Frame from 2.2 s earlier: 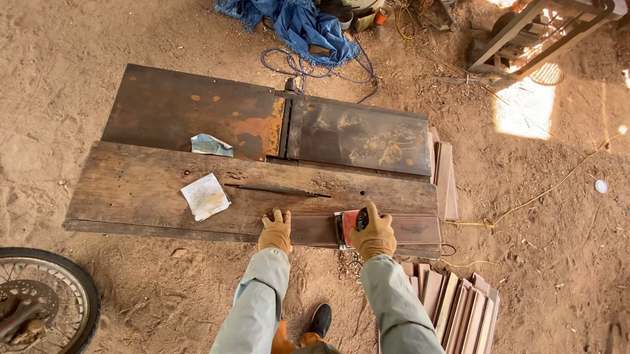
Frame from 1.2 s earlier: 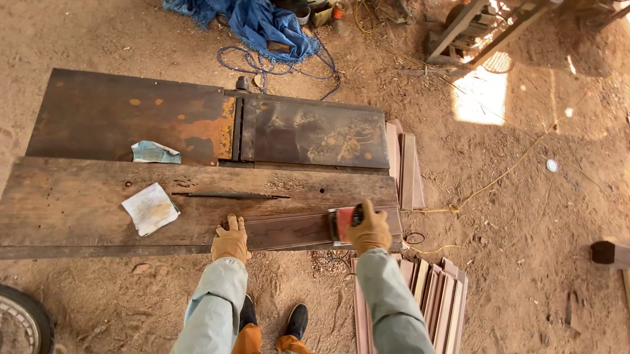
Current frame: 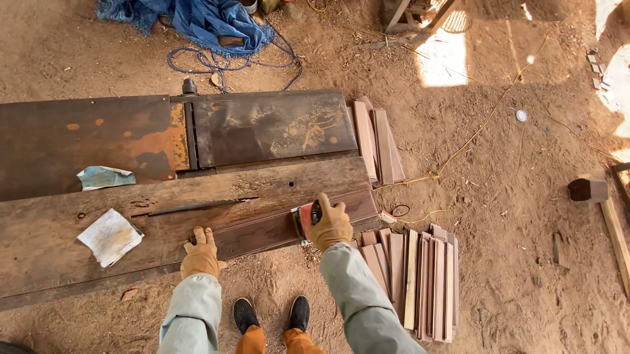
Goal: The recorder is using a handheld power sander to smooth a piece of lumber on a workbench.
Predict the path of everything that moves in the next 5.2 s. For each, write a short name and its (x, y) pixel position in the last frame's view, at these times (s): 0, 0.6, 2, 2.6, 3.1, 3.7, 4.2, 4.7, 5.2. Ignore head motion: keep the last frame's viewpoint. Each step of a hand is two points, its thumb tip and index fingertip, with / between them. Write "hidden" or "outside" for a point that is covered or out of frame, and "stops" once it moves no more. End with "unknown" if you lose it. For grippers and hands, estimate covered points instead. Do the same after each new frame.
red and black power sander: (311, 220) (256, 233) (365, 201) (380, 203) (358, 212) (302, 220) (264, 233) (243, 245) (230, 249)
dark reddish-brown wooden plank: (287, 225) (288, 224) (294, 224) (298, 228) (294, 227) (285, 224) (284, 229) (292, 232) (293, 239)
left hand: (229, 266)/(206, 227) (232, 266)/(208, 226) (233, 267)/(211, 228) (235, 269)/(211, 230) (232, 265)/(210, 226) (225, 265)/(202, 225) (223, 270)/(200, 229) (224, 271)/(203, 234) (224, 277)/(205, 238)
right hand: (306, 213)/(318, 198) (246, 221)/(261, 211) (368, 200)/(378, 181) (382, 203)/(392, 184) (360, 211)/(372, 185) (297, 211)/(308, 197) (260, 227)/(271, 211) (241, 245)/(249, 218) (228, 252)/(240, 221)

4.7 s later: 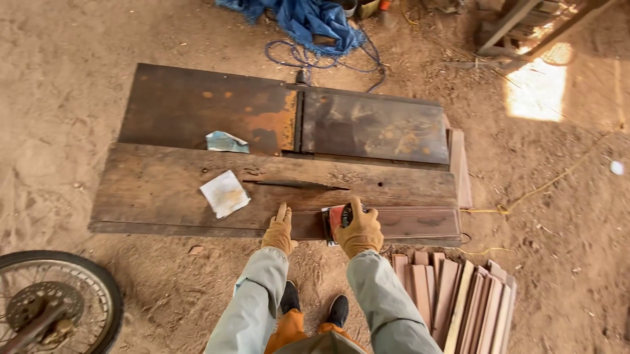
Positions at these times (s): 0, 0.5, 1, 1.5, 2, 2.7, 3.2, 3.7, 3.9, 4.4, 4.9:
red and black power sander: (341, 222) (329, 224) (322, 221) (353, 221) (406, 220) (459, 218) (455, 222) (403, 222) (384, 222) (344, 224) (324, 221)
left hand: (300, 247)/(288, 209) (302, 252)/(290, 212) (301, 251)/(291, 213) (298, 247)/(286, 203) (290, 242)/(282, 199) (299, 245)/(289, 198) stops
right hand: (339, 222)/(349, 199) (327, 226)/(340, 200) (320, 218)/(334, 201) (348, 217)/(359, 203) (405, 217)/(416, 199) (465, 216)/(477, 200) (463, 216)/(473, 204) (405, 221)/(419, 197) (387, 219)/(399, 195) (345, 220)/(357, 197) (318, 209)/(337, 195)

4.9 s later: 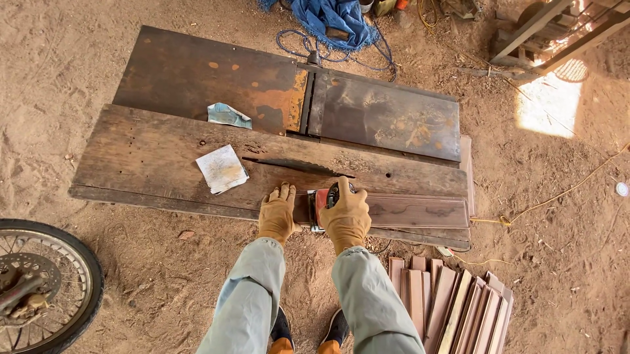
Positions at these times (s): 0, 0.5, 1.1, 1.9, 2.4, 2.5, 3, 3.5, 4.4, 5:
red and black power sander: (326, 206) (344, 206) (376, 203) (427, 201) (455, 205) (461, 204) (473, 204) (450, 208) (396, 211) (352, 209)
right hand: (320, 194)/(340, 181) (341, 203)/(354, 179) (376, 200)/(388, 179) (430, 198)/(444, 174) (459, 201)/(474, 180) (466, 200)/(480, 184) (477, 202)/(491, 185) (453, 206)/(468, 183) (397, 212)/(415, 184) (355, 207)/(364, 184)

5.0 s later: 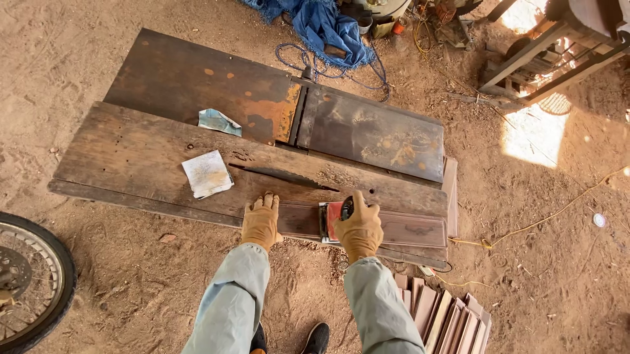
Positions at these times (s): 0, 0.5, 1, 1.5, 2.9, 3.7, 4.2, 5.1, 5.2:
red and black power sander: (338, 219) (303, 216) (326, 216) (367, 217) (437, 225) (435, 228) (394, 225) (307, 211) (305, 208)
right hand: (341, 217)/(352, 196) (298, 202)/(315, 195) (321, 202)/(336, 195) (369, 213)/(381, 192) (440, 224)/(456, 203) (437, 229)/(454, 208) (394, 225)/(414, 200) (305, 201)/(323, 188) (302, 197)/(319, 190)

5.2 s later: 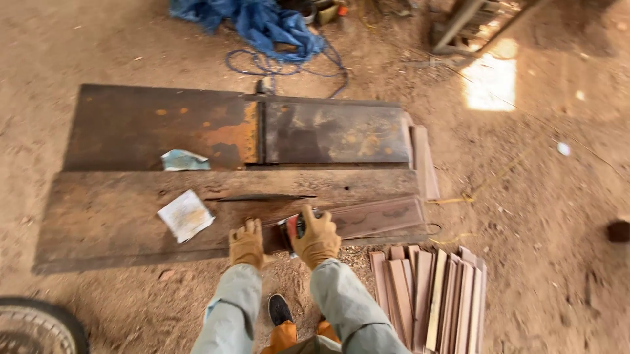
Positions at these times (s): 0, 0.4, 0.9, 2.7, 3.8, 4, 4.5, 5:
red and black power sander: (296, 230) (327, 223) (409, 210) (494, 249) (403, 203) (398, 199) (391, 198) (364, 201)
dark reddish-brown wooden plank: (338, 223) (332, 222) (334, 228) (348, 242) (354, 218) (349, 218) (349, 217) (352, 213)
left hand: (274, 262)/(256, 217) (274, 260)/(253, 217) (280, 262)/(259, 220) (338, 242)/(335, 246) (313, 257)/(282, 218) (299, 259)/(281, 219) stops
right hand: (291, 220)/(305, 209) (322, 214)/(333, 206) (409, 205)/(418, 190) (495, 255)/(515, 244) (404, 206)/(413, 177) (398, 200)/(407, 173) (392, 198)/(401, 173) (367, 202)/(376, 177)

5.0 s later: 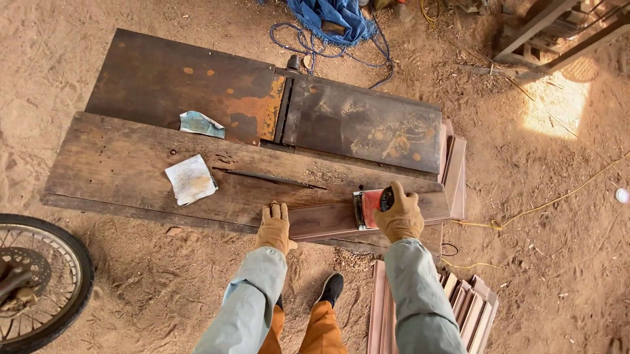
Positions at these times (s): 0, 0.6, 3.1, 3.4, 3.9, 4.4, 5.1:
red and black power sander: (373, 206) (322, 215) (337, 200) (315, 200) (353, 202) (415, 195) (404, 200)
dark reddish-brown wooden plank: (358, 215) (349, 214) (318, 208) (330, 209) (333, 212) stops
left hand: (297, 250)/(282, 203) (285, 248)/(271, 202) (247, 241)/(244, 200) (265, 246)/(256, 198) (264, 247)/(256, 201) stops
right hand: (375, 208)/(392, 184) (319, 215)/(328, 193) (327, 206)/(336, 188) (311, 212)/(315, 185) (349, 190)/(361, 185) (421, 196)/(430, 174) (405, 203)/(420, 178)

